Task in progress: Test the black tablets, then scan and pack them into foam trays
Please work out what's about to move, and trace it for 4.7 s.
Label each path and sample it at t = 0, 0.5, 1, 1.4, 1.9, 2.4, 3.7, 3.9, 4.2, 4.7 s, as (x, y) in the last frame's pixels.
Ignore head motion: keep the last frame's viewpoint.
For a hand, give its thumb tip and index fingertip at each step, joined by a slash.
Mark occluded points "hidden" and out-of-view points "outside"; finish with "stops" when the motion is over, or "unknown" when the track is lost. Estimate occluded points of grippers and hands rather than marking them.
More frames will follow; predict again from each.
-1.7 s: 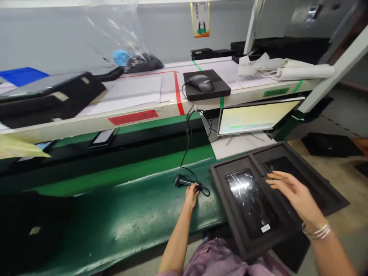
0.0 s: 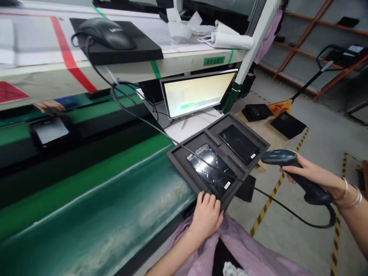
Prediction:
handheld barcode scanner: (292, 169) (287, 157) (284, 159) (277, 156) (268, 172) (252, 181) (264, 161) (254, 153) (267, 161) (254, 183)
black foam tray with two tablets: (221, 157) (222, 156) (220, 147) (217, 139) (218, 139) (219, 139) (217, 155) (210, 146) (210, 143) (212, 143)
left hand: (223, 211)/(218, 208) (228, 198)/(227, 199) (228, 179)/(223, 181) (226, 170)/(219, 171) (224, 173)/(220, 170) (225, 174)/(220, 171) (225, 199)/(227, 195) (217, 186)/(218, 184) (216, 181)/(217, 178) (217, 180)/(217, 177)
right hand: (283, 169)/(279, 156) (280, 156)/(274, 146) (279, 160)/(271, 148) (270, 156)/(266, 149) (265, 172)/(256, 161) (251, 185)/(240, 168) (269, 159)/(262, 156) (259, 151)/(254, 147) (261, 158)/(257, 159) (250, 186)/(254, 187)

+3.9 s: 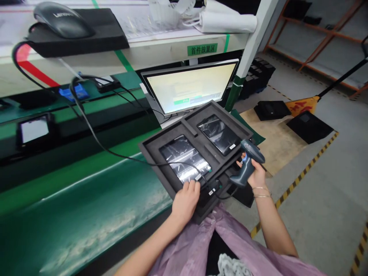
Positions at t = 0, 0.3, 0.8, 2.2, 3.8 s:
handheld barcode scanner: (248, 161) (259, 174) (239, 198) (269, 162) (260, 138)
black foam tray with two tablets: (198, 149) (198, 146) (197, 147) (198, 147) (209, 154)
left hand: (196, 195)/(198, 193) (196, 189)/(198, 186) (197, 188)/(198, 184) (199, 189)/(197, 184) (186, 196)/(176, 181)
right hand: (250, 161)/(247, 155) (250, 171)/(247, 170) (231, 202)/(236, 203) (261, 165)/(266, 167) (259, 135)/(252, 137)

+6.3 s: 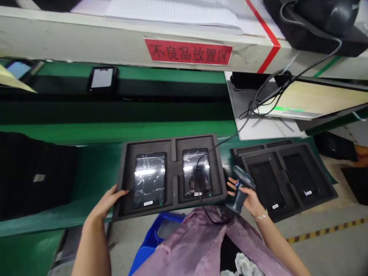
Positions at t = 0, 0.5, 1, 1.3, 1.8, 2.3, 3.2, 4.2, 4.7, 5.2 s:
handheld barcode scanner: (242, 186) (313, 234) (317, 231) (314, 225) (347, 210) (350, 208) (347, 196) (230, 196) (223, 196) (260, 197)
black foam tray with two tablets: (285, 180) (285, 180) (285, 180) (285, 180) (285, 177) (284, 176) (284, 176) (177, 178) (170, 178) (168, 173)
right hand: (240, 189)/(235, 183) (305, 232)/(307, 233) (311, 232)/(312, 233) (308, 227)/(309, 228) (338, 210)/(341, 212) (342, 208)/(344, 209) (341, 194)/(337, 193) (231, 206)/(229, 195) (223, 205)/(223, 199) (257, 203)/(257, 202)

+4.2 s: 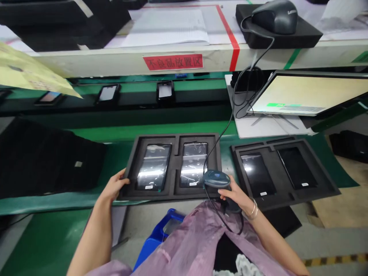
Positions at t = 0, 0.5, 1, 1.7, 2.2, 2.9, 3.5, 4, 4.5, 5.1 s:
handheld barcode scanner: (220, 184) (213, 184) (249, 186) (299, 205) (338, 193) (345, 185) (237, 185) (222, 188) (283, 193) (283, 193)
black foam tray with two tablets: (281, 172) (281, 172) (281, 172) (281, 172) (279, 168) (281, 162) (175, 161) (168, 163) stops
left hand: (127, 180)/(131, 168) (127, 178)/(129, 166) (133, 179)/(129, 166) (247, 186)/(239, 176) (249, 185)/(242, 180) (248, 176)/(243, 167) (122, 177)/(118, 174) (121, 179)/(117, 179) (173, 174)/(170, 165) (246, 185)/(239, 177)
right hand: (219, 192)/(220, 184) (212, 191)/(214, 187) (245, 191)/(247, 192) (298, 205)/(298, 207) (330, 193)/(335, 196) (343, 184)/(338, 182) (238, 189)/(234, 173) (221, 196)/(224, 176) (277, 196)/(280, 198) (281, 194)/(283, 196)

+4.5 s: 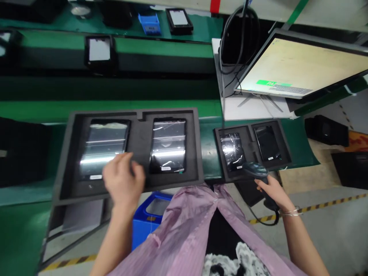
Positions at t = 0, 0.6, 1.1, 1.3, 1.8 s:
handheld barcode scanner: (260, 178) (260, 177) (265, 172) (287, 165) (293, 163)
left hand: (138, 166)/(134, 155) (226, 170)/(221, 162) (225, 167)/(220, 161) stops
right hand: (254, 181)/(257, 182) (258, 177)/(259, 179) (265, 172)/(264, 173) (282, 167)/(283, 168) (289, 165)/(290, 166)

